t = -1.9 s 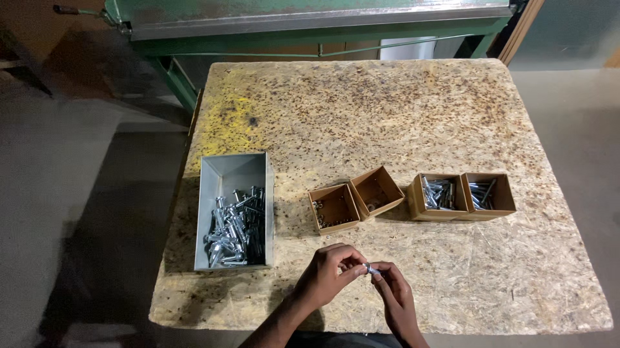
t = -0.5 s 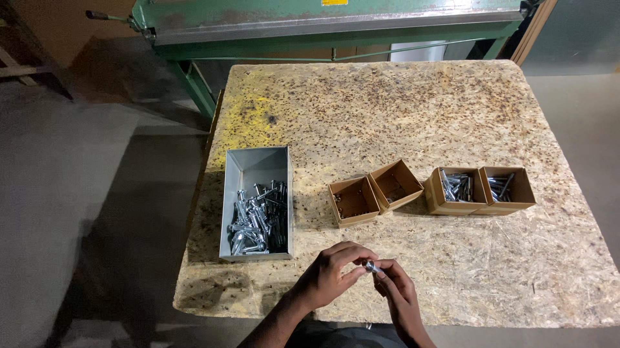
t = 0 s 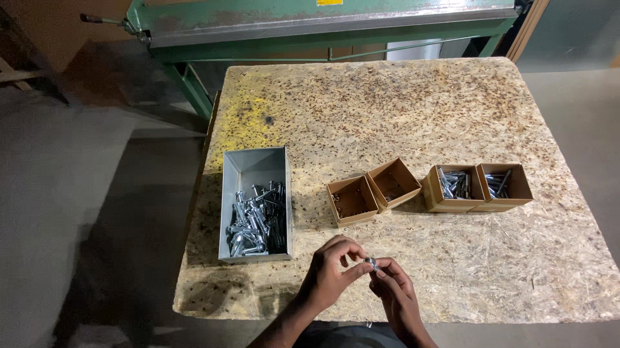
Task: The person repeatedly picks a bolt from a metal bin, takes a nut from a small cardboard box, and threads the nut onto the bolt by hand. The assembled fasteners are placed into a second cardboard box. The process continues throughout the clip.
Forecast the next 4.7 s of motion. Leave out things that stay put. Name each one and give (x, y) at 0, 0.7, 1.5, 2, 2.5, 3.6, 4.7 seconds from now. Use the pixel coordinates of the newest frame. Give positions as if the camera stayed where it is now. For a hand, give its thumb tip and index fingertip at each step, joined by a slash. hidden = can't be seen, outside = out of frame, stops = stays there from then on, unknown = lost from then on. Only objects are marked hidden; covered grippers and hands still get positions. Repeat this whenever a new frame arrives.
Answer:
steel bolt: (375, 268) (370, 268) (354, 270) (337, 270) (247, 209) hidden hidden
small hex nut: (369, 261) (367, 263) (348, 264) (329, 266) hidden hidden hidden
left hand: (373, 265)/(365, 259) (328, 244)/(332, 223) (334, 262)/(342, 254) (336, 273)/(328, 263) (252, 211)/(249, 205) (436, 189)/(444, 179) (462, 207)/(461, 208)
right hand: (376, 272)/(372, 269) (374, 273)/(371, 271) (355, 274)/(350, 273) (339, 276)/(331, 261) (377, 280)/(368, 274) (481, 194)/(477, 194) (490, 222)/(477, 217)

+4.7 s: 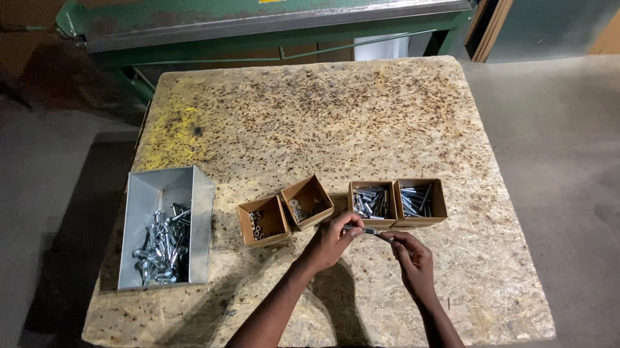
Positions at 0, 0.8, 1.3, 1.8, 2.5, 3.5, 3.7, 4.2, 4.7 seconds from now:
cardboard box of nuts: (263, 221) (263, 221) (263, 221) (263, 221) (263, 221) (263, 221) (263, 221) (263, 221) (280, 212)
steel bolt: (383, 237) (368, 256) (370, 263) (372, 265) (370, 266) (357, 248) (350, 252) (336, 255) (326, 294)
metal sleeve: (360, 229) (364, 255) (371, 263) (373, 266) (373, 266) (359, 249) (352, 253) (338, 257) (329, 296)
steel washer: hidden hidden hidden hidden hidden (341, 240) (332, 245) (331, 250) (319, 291)
left hand: (360, 230)/(361, 229) (373, 260)/(376, 254) (308, 198)/(311, 202) (307, 199)/(308, 201) (313, 208)/(315, 202) (337, 241)/(337, 240) (328, 247)/(328, 247) (307, 258)/(300, 246) (271, 217)/(271, 223)
right hand: (395, 242)/(383, 237) (382, 240)/(365, 251) (374, 272)/(372, 266) (376, 274)/(375, 269) (376, 267)/(370, 265) (361, 254)/(360, 248) (355, 257)/(354, 250) (341, 262)/(340, 260) (329, 294)/(328, 293)

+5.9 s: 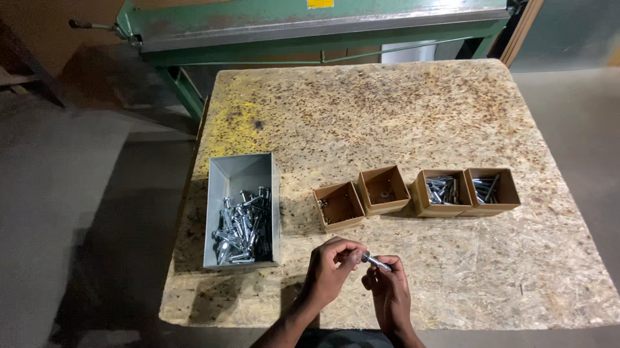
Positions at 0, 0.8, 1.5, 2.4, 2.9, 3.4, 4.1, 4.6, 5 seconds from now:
steel bolt: (378, 263) (351, 268) (335, 271) (233, 235) hidden hidden hidden hidden hidden
steel bolt: hidden hidden hidden hidden hidden hidden hidden (493, 195) (475, 229)
metal sleeve: (380, 264) (355, 269) (339, 272) (233, 237) hidden hidden hidden hidden hidden
metal sleeve: hidden hidden hidden hidden hidden hidden hidden (453, 197) (471, 228)
steel washer: (366, 256) (343, 264) (328, 267) hidden hidden hidden hidden hidden hidden
small hex nut: (363, 255) (336, 264) (322, 268) hidden hidden hidden hidden hidden hidden
left hand: (361, 250)/(367, 250) (330, 267)/(341, 259) (318, 273)/(320, 263) (239, 235)/(235, 229) (269, 226)/(272, 213) (378, 236)/(385, 226) (427, 183)/(430, 181) (450, 201)/(454, 196) (467, 235)/(473, 234)
right hand: (379, 269)/(379, 261) (357, 271)/(357, 270) (342, 273)/(339, 271) (305, 282)/(305, 264) (462, 231)/(462, 225) (477, 190)/(471, 183) (482, 189)/(479, 181) (500, 206)/(490, 194) (482, 229)/(466, 221)

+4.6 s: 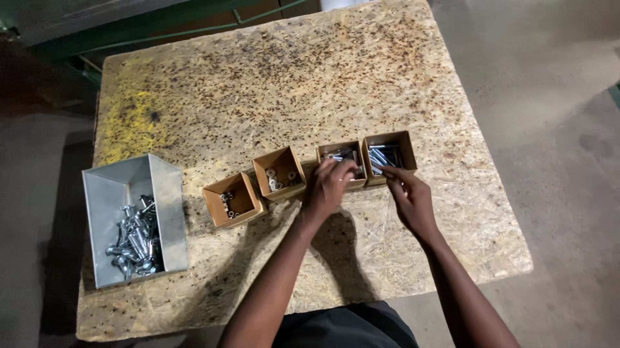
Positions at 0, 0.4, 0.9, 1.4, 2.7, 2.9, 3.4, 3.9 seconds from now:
cardboard box of nuts: (232, 200) (232, 200) (232, 200) (232, 200) (232, 200) (232, 200) (256, 191) (255, 194)
steel bolt: (381, 167) (370, 204) (351, 247) (357, 242) (312, 241) (307, 245) (309, 251) (307, 252)
metal sleeve: (355, 171) (365, 205) (353, 247) (360, 243) (313, 243) (308, 248) (310, 254) (308, 255)
left hand: (353, 175)/(356, 170) (359, 213)/(366, 211) (290, 178)/(290, 178) (292, 171)/(297, 174) (297, 242)/(298, 240) (267, 222)/(266, 213) (252, 202)/(256, 204) (245, 202)/(251, 201)
right hand: (388, 179)/(378, 166) (373, 205)/(363, 197) (358, 252)/(350, 247) (365, 248)/(357, 242) (313, 247)/(312, 243) (309, 250)/(308, 241) (311, 257)/(311, 248) (310, 256)/(308, 251)

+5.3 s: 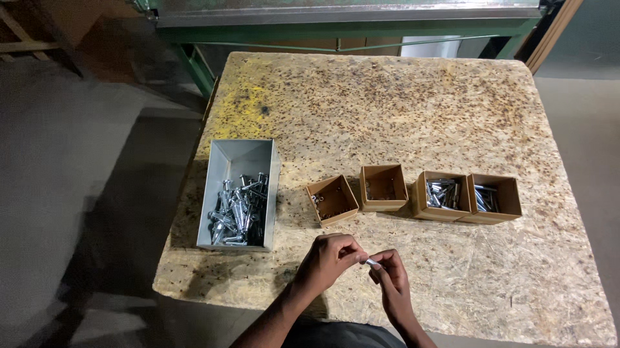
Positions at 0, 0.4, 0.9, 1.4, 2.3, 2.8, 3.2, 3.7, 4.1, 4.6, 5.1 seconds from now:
steel bolt: (373, 264) (362, 262) (341, 261) (323, 266) (296, 273) hidden hidden hidden hidden hidden hidden
steel bolt: hidden hidden hidden hidden hidden hidden hidden hidden (503, 229) (484, 238) (481, 244)
metal sleeve: (375, 265) (365, 263) (343, 263) (328, 268) (299, 275) hidden hidden hidden hidden hidden hidden
metal sleeve: hidden hidden hidden hidden hidden hidden hidden hidden (445, 196) (454, 225) (447, 225)
steel washer: (367, 260) (360, 259) (338, 258) (324, 264) hidden hidden hidden hidden hidden hidden hidden
small hex nut: (364, 258) (355, 258) (337, 257) (314, 264) hidden hidden hidden hidden hidden hidden hidden
left hand: (368, 256)/(361, 258) (356, 260)/(355, 257) (337, 266)/(332, 240) (314, 267)/(312, 259) (295, 268)/(294, 265) (223, 215)/(221, 195) (350, 217)/(359, 209) (425, 194)/(427, 195) (440, 196)/(441, 192) (450, 227)/(447, 220) (448, 230)/(444, 220)
right hand: (376, 263)/(373, 263) (364, 262)/(364, 262) (346, 263)/(345, 265) (329, 269)/(328, 268) (310, 277)/(307, 256) (470, 229)/(470, 211) (474, 204)/(471, 198) (498, 206)/(500, 199) (512, 238)/(503, 224) (488, 241)/(482, 233) (483, 247)/(479, 239)

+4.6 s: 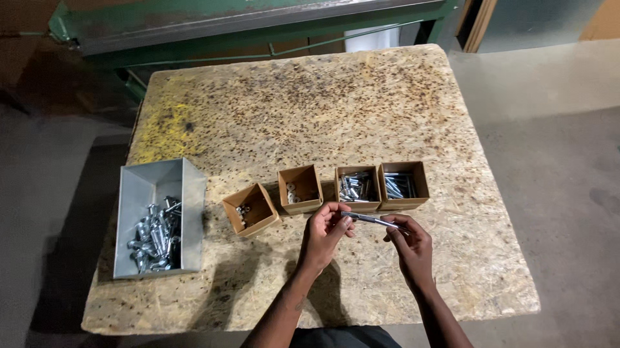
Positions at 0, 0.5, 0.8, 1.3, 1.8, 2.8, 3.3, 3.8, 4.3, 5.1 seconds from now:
cardboard box of nuts: (250, 210) (250, 210) (250, 210) (250, 210) (250, 210) (250, 210) (250, 210) (250, 210) (265, 202) (253, 206)
steel bolt: (386, 223) (381, 230) (374, 233) (357, 262) (373, 272) (357, 255) (340, 264) (315, 274) (302, 287) (303, 288)
metal sleeve: (355, 216) (337, 217) (345, 232) (359, 263) (375, 273) (359, 257) (342, 266) (316, 277) (303, 290) (303, 291)
steel washer: hidden hidden hidden hidden hidden (350, 253) (332, 263) (315, 271) (302, 284) (302, 285)
left hand: (349, 218)/(350, 211) (335, 223)/(336, 212) (350, 237)/(353, 229) (344, 221)/(340, 197) (305, 189)/(310, 188) (349, 253)/(345, 251) (324, 260)/(324, 255) (264, 205)/(264, 207) (265, 204)/(268, 212) (261, 201)/(263, 206)
right hand: (389, 226)/(384, 218) (382, 233)/(380, 225) (376, 239)/(375, 231) (363, 257)/(352, 258) (377, 280)/(370, 277) (360, 256)/(354, 256) (340, 263)/(334, 262) (324, 278)/(318, 277) (308, 293)/(305, 289) (309, 293)/(305, 291)

